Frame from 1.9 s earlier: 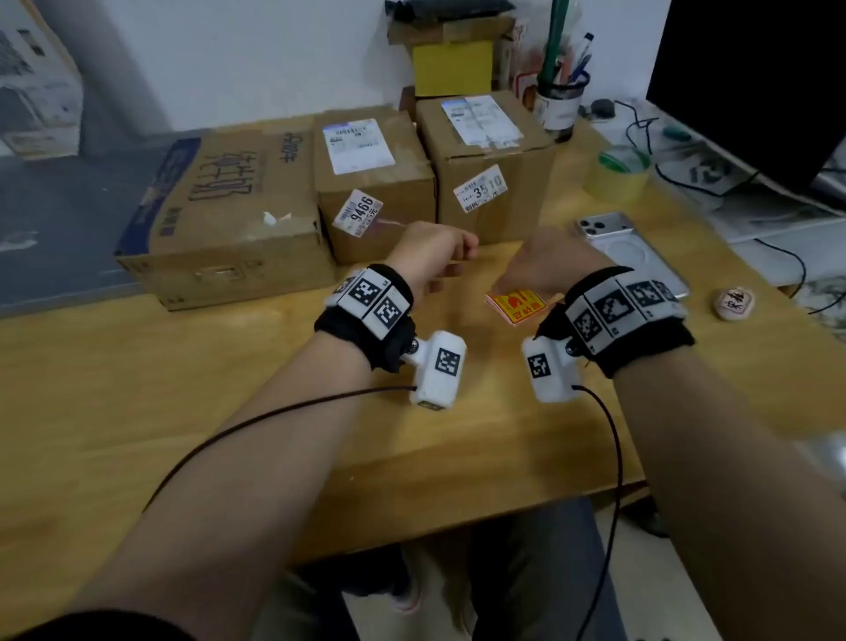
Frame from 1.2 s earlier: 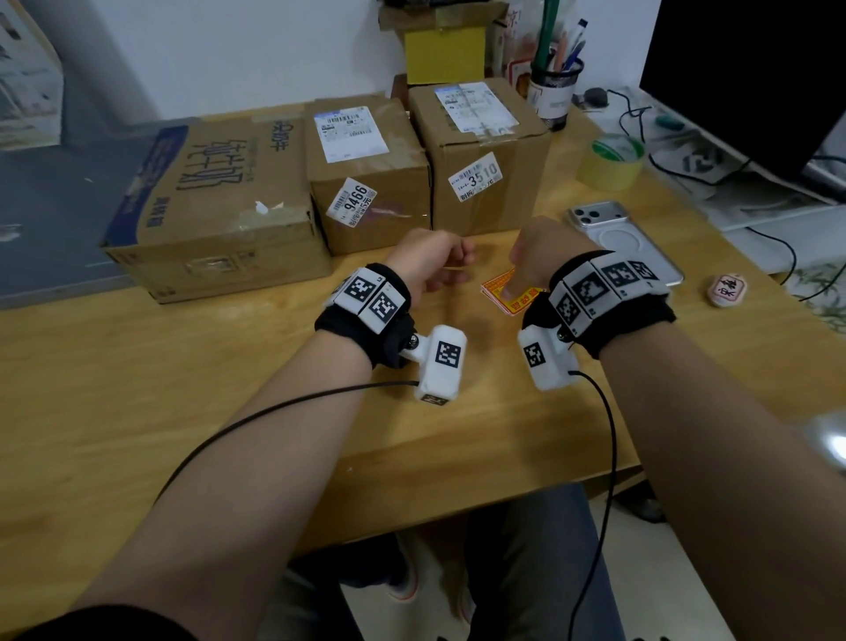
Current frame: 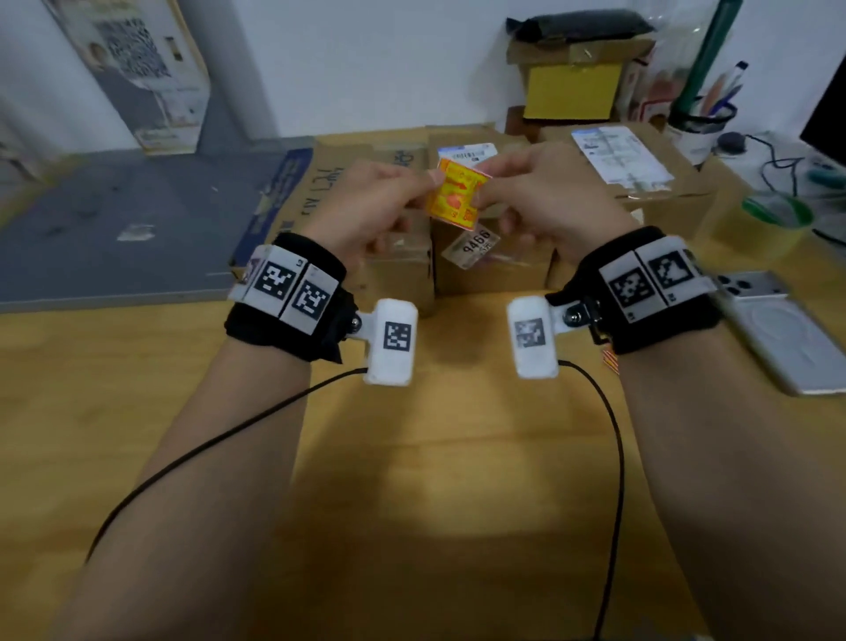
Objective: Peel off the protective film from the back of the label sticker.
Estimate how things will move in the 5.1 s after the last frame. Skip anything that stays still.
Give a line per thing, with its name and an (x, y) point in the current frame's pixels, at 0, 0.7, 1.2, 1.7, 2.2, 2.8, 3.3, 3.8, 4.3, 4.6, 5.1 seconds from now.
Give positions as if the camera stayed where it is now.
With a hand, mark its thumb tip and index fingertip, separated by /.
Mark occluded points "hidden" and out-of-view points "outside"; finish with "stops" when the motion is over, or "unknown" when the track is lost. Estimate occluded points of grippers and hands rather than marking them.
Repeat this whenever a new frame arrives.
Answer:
yellow and red fragile sticker: (457, 194) (457, 212) (464, 209) (461, 204) (456, 200) (455, 201) (454, 202) (454, 200) (453, 198) (451, 202) (472, 169)
left hand: (441, 171)/(440, 190) (442, 175)/(447, 190) (437, 176)/(449, 186) (437, 176)/(451, 185) (434, 174)/(446, 184) (439, 168)/(441, 193) (438, 166)/(436, 196) (439, 173)/(437, 195) (435, 167)/(436, 191) (438, 169)/(433, 195) (421, 156)/(422, 182)
right hand: (474, 196)/(468, 180) (466, 182)/(454, 149) (471, 179)/(454, 150) (468, 177)/(454, 147) (467, 174)/(454, 148) (467, 177)/(452, 150) (466, 176)/(452, 150) (462, 171)/(449, 146) (447, 154)/(456, 183) (444, 155)/(454, 188) (496, 165)/(481, 156)

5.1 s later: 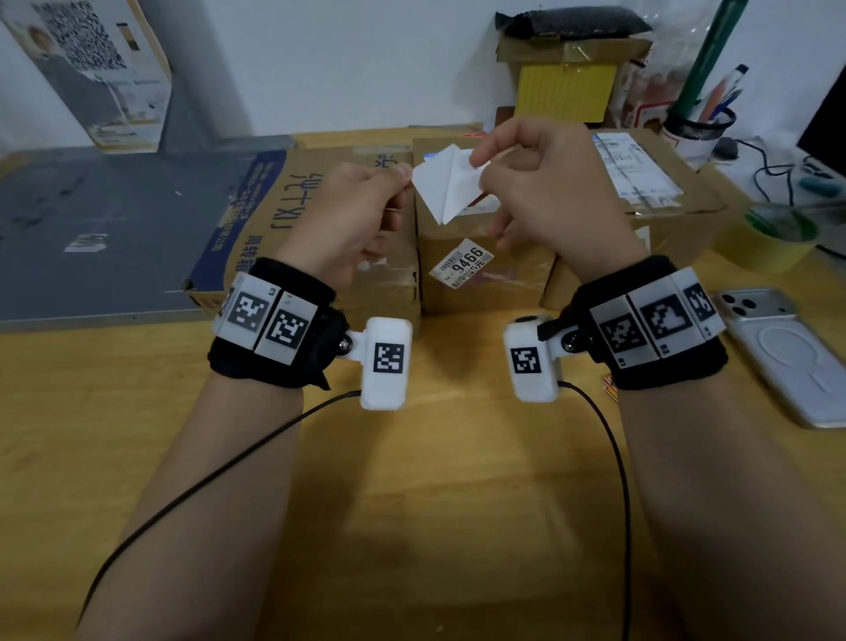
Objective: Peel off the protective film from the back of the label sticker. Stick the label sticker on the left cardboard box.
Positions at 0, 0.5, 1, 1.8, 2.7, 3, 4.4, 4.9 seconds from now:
yellow and red fragile sticker: (463, 182) (511, 146) (582, 167) (511, 191) (362, 205) (352, 208) (371, 252) (370, 256)
white sticker backing film: (431, 182) (438, 197) (606, 272) hidden (670, 326) stops
left hand: (404, 166)/(406, 196) (413, 169)/(430, 184) (608, 235)/(601, 257) (522, 215)/(505, 200) (335, 199)/(338, 210) (327, 203)/(328, 216) (359, 245)/(346, 258) (364, 252)/(342, 258)
right hand: (490, 178)/(473, 168) (554, 134)/(515, 134) (630, 152)/(586, 152) (542, 168)/(512, 182) (374, 193)/(380, 217) (375, 201)/(378, 219) (384, 243)/(406, 258) (371, 257)/(406, 263)

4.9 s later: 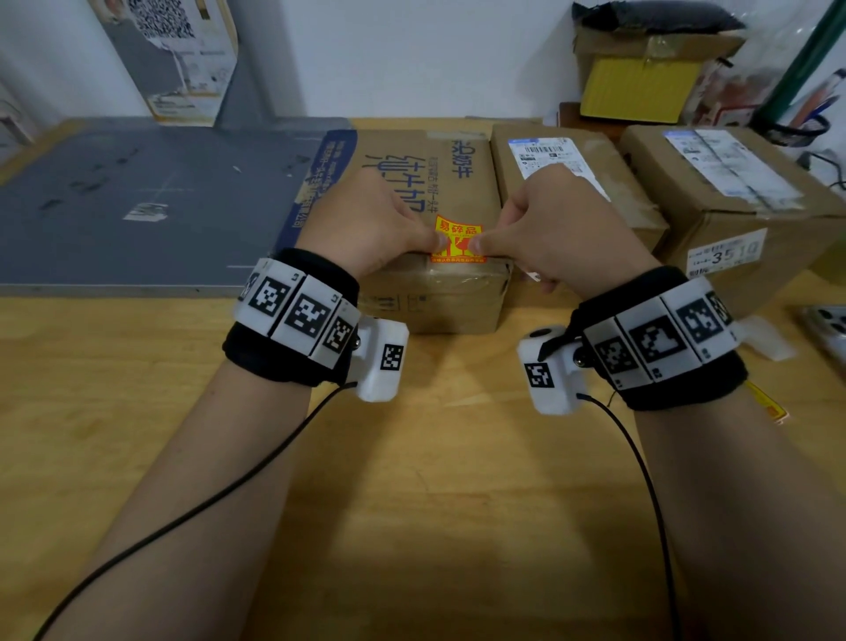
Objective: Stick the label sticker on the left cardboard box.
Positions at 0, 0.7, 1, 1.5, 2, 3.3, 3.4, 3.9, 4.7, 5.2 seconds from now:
large cardboard box with blue print: (403, 218) (403, 218) (403, 218) (403, 218) (403, 218) (403, 218) (403, 218) (403, 218) (398, 208) (218, 211)
left hand: (455, 236)/(430, 242) (420, 197)/(420, 221) (424, 194)/(421, 219) (419, 178)/(435, 210) (436, 162)/(445, 206) (430, 193)/(453, 224) (429, 194)/(453, 220) (439, 232)/(455, 235) (344, 219)/(320, 205) (207, 197)/(160, 141)
right hand: (464, 242)/(498, 251) (455, 199)/(444, 248) (442, 214)/(454, 266) (462, 214)/(451, 258) (476, 208)/(491, 246) (482, 211)/(490, 255) (470, 219)/(484, 249) (505, 262)/(493, 276) (492, 250)/(499, 285) (376, 270)/(365, 236)

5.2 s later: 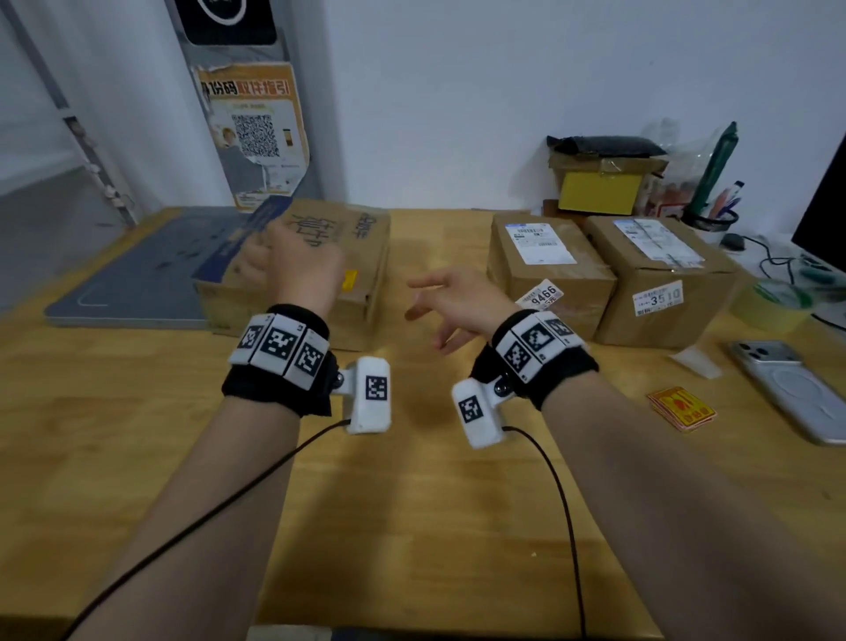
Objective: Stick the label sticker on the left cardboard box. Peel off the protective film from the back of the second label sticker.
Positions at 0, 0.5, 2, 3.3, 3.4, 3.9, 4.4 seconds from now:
yellow and red fragile sticker: (682, 406) (682, 406) (689, 407) (584, 267) (569, 249) (542, 247) (554, 248)
small cardboard box labeled 9466: (549, 275) (548, 274) (508, 288) stops
left hand: (319, 254)/(290, 223) (501, 258)/(509, 242) (665, 356)/(669, 351) (555, 242)/(562, 253) (534, 238)/(545, 251) (519, 229)/(524, 239) (525, 223)/(535, 237)
right hand: (417, 302)/(408, 283) (576, 280)/(576, 266) (669, 412)/(714, 387) (576, 254)/(578, 238) (562, 249)/(566, 233) (554, 245)/(543, 230) (569, 234)/(567, 214)

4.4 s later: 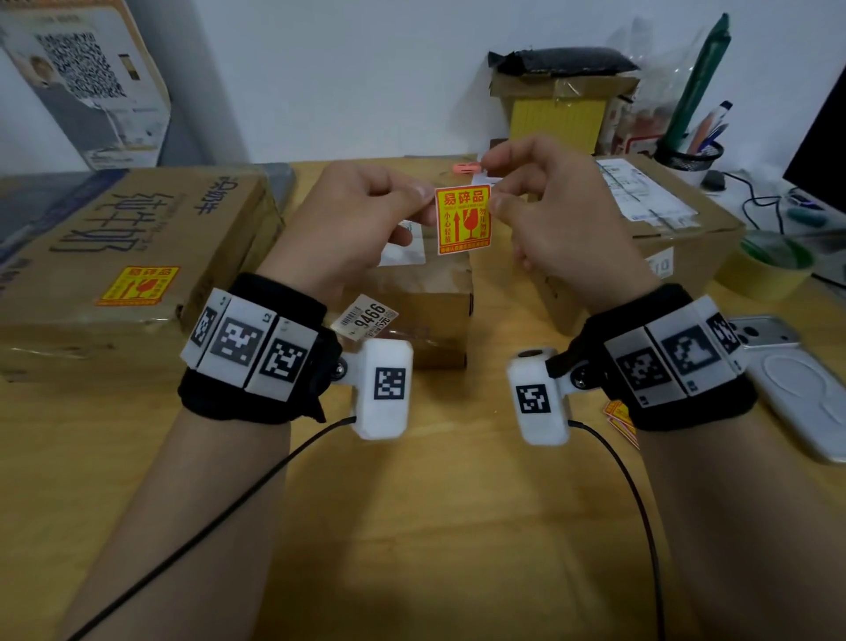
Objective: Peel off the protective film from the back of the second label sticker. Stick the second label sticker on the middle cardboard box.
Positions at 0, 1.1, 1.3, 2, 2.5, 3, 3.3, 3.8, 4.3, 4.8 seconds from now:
yellow and red fragile sticker: (463, 219) (477, 223) (476, 224) (466, 220) (460, 226) (457, 209) (488, 204) (506, 174) (487, 214) (468, 208)
white sticker backing film: hidden hidden hidden hidden hidden (445, 196) (426, 187) (493, 263) (499, 404) (499, 404)
left hand: (423, 180)/(439, 203) (447, 185)/(461, 208) (448, 178)/(460, 211) (446, 201)/(452, 230) (432, 188)/(434, 222) (426, 187)/(435, 223) (380, 170)/(393, 195) (478, 231)/(486, 258) (463, 199)/(464, 197) (446, 185)/(453, 190)
right hand: (494, 192)/(489, 163) (495, 196)/(488, 171) (496, 200)/(488, 172) (487, 192)/(483, 167) (464, 169)/(468, 205) (476, 199)/(475, 208) (525, 207)/(514, 179) (546, 147)/(516, 145) (512, 177)/(512, 205) (485, 150)/(481, 165)

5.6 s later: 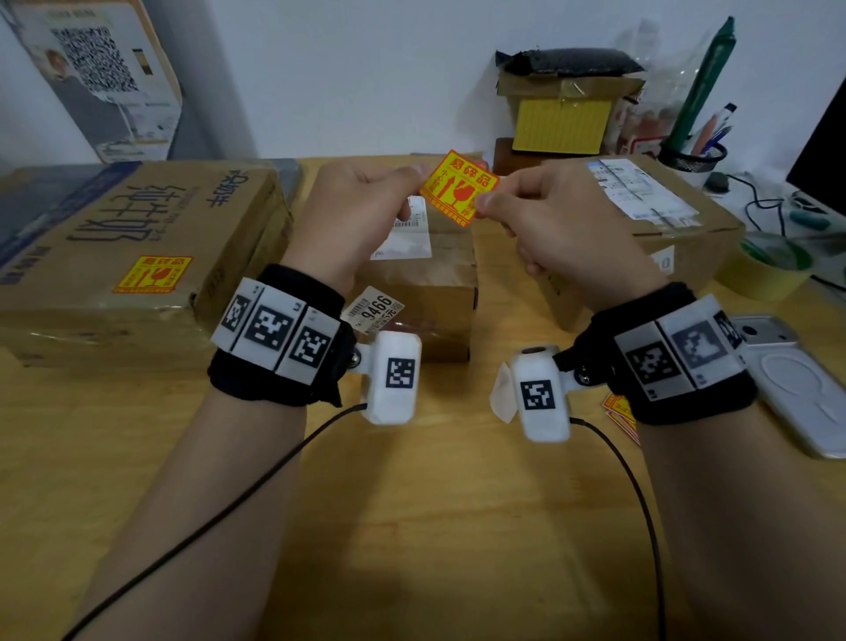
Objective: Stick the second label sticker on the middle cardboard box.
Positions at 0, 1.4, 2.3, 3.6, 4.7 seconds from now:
yellow and red fragile sticker: (457, 188) (430, 260) stops
left hand: (423, 160)/(421, 204) (425, 244)/(396, 241) (424, 250)/(396, 246) (386, 194)/(388, 234) (419, 205)/(394, 226)
right hand: (483, 195)/(486, 225) (444, 246)/(454, 272) (426, 261)/(478, 277) (440, 228)/(421, 267) (432, 214)/(421, 262)

